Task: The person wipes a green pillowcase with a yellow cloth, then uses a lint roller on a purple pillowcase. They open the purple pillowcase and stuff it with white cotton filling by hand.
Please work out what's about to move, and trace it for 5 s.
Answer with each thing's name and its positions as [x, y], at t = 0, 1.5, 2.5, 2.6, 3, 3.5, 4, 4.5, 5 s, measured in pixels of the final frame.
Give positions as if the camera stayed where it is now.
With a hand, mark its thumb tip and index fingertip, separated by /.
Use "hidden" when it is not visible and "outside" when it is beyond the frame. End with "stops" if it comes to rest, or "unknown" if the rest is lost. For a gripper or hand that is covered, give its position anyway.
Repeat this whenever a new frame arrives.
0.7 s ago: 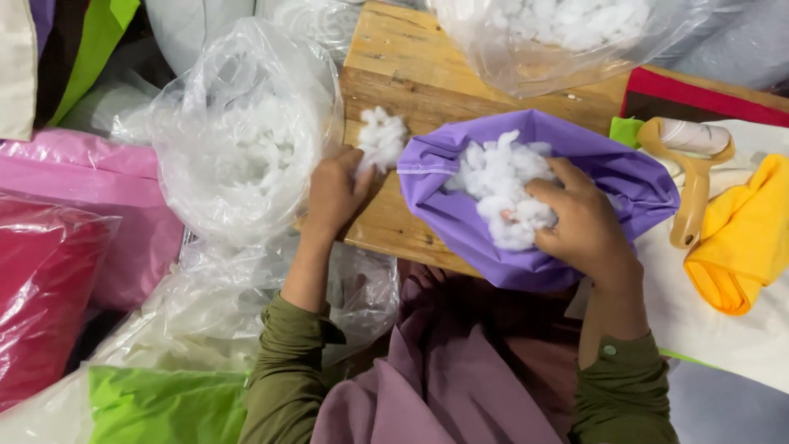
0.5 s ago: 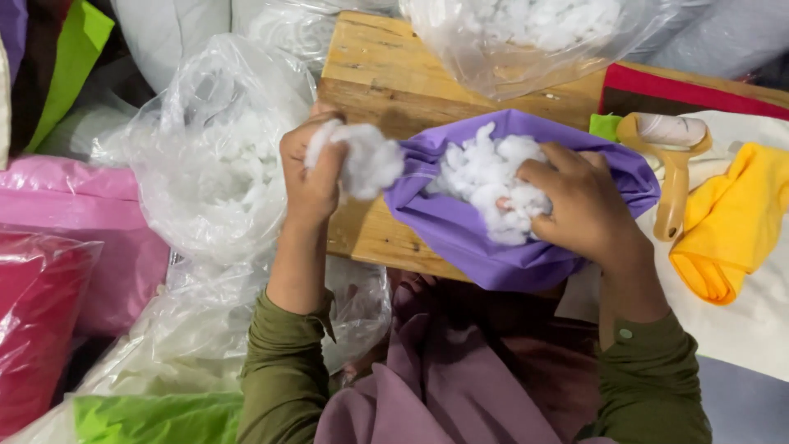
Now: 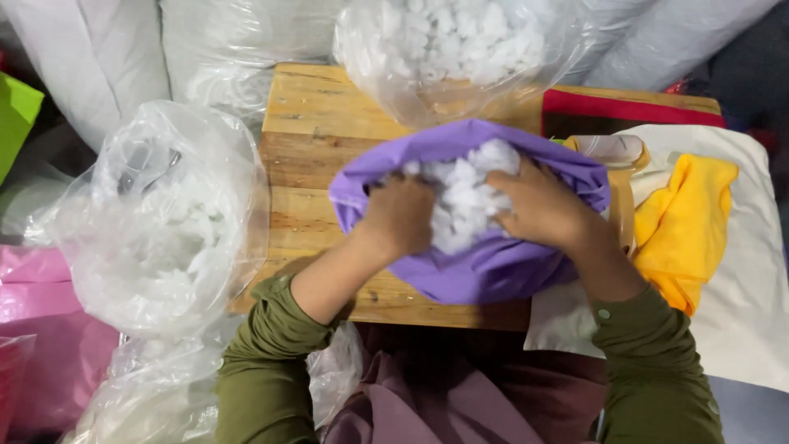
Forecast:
left hand: [426, 231]/[424, 200] [482, 238]/[482, 144] [447, 206]/[459, 187] [428, 192]/[437, 171] [452, 206]/[464, 163] [409, 226]/[436, 150] [431, 206]/[415, 181] [424, 222]/[437, 200] [439, 228]/[453, 182]
right hand: [493, 215]/[479, 184] [491, 198]/[511, 185] [475, 226]/[471, 214] [501, 224]/[491, 210] [456, 222]/[460, 180] [525, 217]/[535, 172] [494, 218]/[494, 202] [470, 219]/[472, 207] [481, 214]/[470, 200]

